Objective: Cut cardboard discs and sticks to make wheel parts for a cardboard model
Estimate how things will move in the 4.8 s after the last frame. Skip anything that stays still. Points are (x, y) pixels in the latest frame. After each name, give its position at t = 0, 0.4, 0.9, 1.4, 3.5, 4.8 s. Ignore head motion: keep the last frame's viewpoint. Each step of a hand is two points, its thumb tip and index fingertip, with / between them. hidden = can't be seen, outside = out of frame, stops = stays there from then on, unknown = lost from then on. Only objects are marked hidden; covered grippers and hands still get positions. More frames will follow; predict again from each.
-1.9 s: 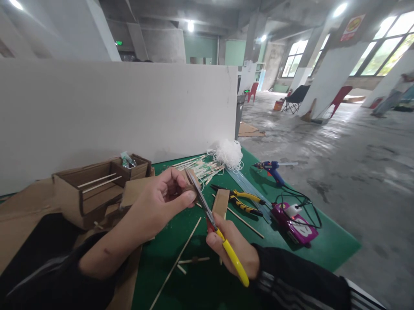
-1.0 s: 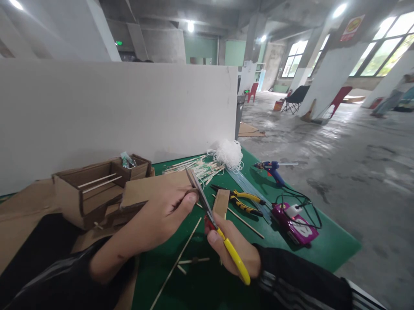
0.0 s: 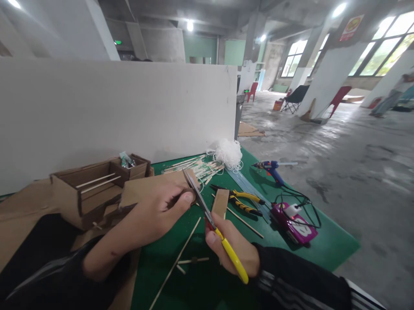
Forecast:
red and yellow scissors: (214, 226) (214, 228) (213, 227) (213, 228) (211, 229) (196, 238)
small cardboard discs: (189, 191) (188, 193) (186, 192) (185, 195) (151, 193) (143, 192)
left hand: (193, 193)/(190, 210) (194, 196)/(197, 207) (192, 196)/(194, 205) (190, 200)/(190, 210) (156, 203)/(143, 192) (149, 201)/(146, 186)
right hand: (206, 234)/(205, 236) (203, 237)/(208, 237) (203, 236)/(212, 237) (204, 239)/(203, 239) (195, 241)/(217, 239) (206, 219)/(207, 220)

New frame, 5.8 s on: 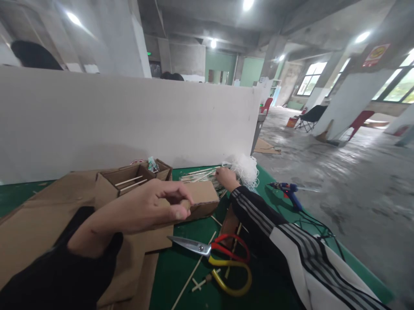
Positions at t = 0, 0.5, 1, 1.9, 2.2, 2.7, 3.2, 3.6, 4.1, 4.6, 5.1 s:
small cardboard discs: (184, 205) (176, 202) (192, 231) (210, 220) (217, 225) (220, 225) (222, 221) (223, 218) (224, 215) (225, 214) (225, 211)
left hand: (190, 212)/(189, 210) (182, 220)/(182, 200) (195, 248)/(198, 234) (211, 222)/(211, 218) (220, 219)/(219, 222) (223, 213)/(217, 223) (222, 211)/(218, 220) (226, 226)/(227, 217) (223, 217)/(230, 210) (223, 217)/(229, 214) (224, 217)/(230, 205)

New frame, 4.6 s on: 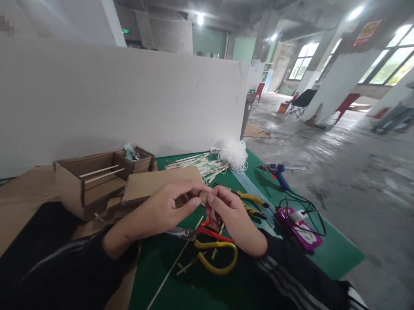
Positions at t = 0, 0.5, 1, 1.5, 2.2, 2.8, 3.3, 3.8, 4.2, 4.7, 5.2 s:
red and yellow scissors: (199, 238) (199, 238) (199, 238) (199, 238) (197, 237) (203, 233) (231, 217) (222, 229) stops
small cardboard discs: (204, 197) (204, 195) (205, 195) (204, 195) (198, 189) (171, 175) (180, 179) (197, 191) stops
left hand: (201, 200)/(209, 197) (204, 200)/(211, 188) (207, 205)/(209, 189) (202, 201)/(214, 186) (197, 195)/(206, 184) (174, 176)/(178, 170) (185, 180)/(180, 175) (201, 191)/(196, 188) (203, 192)/(193, 190) stops
right hand: (206, 195)/(211, 205) (208, 195)/(210, 205) (209, 192)/(210, 207) (208, 193)/(209, 204) (209, 253)/(205, 242) (222, 248)/(210, 233) (216, 238)/(211, 217) (212, 249)/(201, 218) (210, 248)/(203, 218) (207, 240)/(208, 227) (209, 237)/(214, 234)

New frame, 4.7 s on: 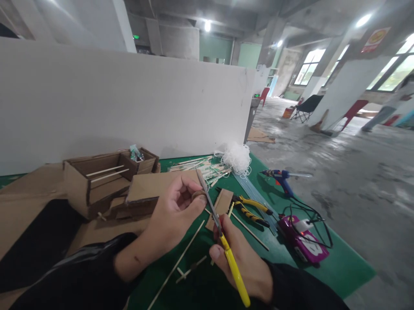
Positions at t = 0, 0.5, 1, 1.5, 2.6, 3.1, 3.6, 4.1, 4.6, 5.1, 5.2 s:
right hand: (208, 246)/(209, 232) (210, 243)/(215, 240) (214, 246)/(205, 230) (211, 241)/(212, 228) (212, 241)/(214, 230) (211, 239)/(218, 239) (211, 247)/(210, 237) (213, 244)/(209, 238) (214, 244)/(214, 242) (211, 247)/(211, 237) (211, 248)/(209, 233)

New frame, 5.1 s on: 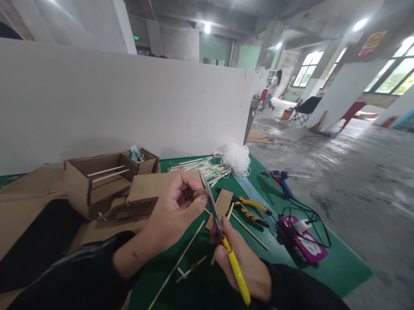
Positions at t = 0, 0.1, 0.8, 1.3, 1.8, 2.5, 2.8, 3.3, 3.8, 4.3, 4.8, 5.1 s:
left hand: (207, 195)/(197, 192) (208, 196)/(197, 192) (207, 197)/(197, 193) (205, 196)/(196, 193) (205, 195)/(203, 203) (203, 198)/(201, 221) (205, 198)/(202, 223) (204, 197)/(202, 222) (203, 198)/(199, 225) (203, 198)/(195, 225) (203, 200)/(195, 227) (201, 199)/(190, 227)
right hand: (212, 246)/(211, 237) (211, 248)/(209, 232) (212, 244)/(216, 241) (212, 247)/(219, 244) (217, 246)/(217, 245) (222, 250)/(210, 245) (218, 247)/(210, 242) (218, 245)/(214, 243) (218, 250)/(217, 247) (214, 251)/(213, 244) (216, 252)/(218, 247) (214, 247)/(217, 245)

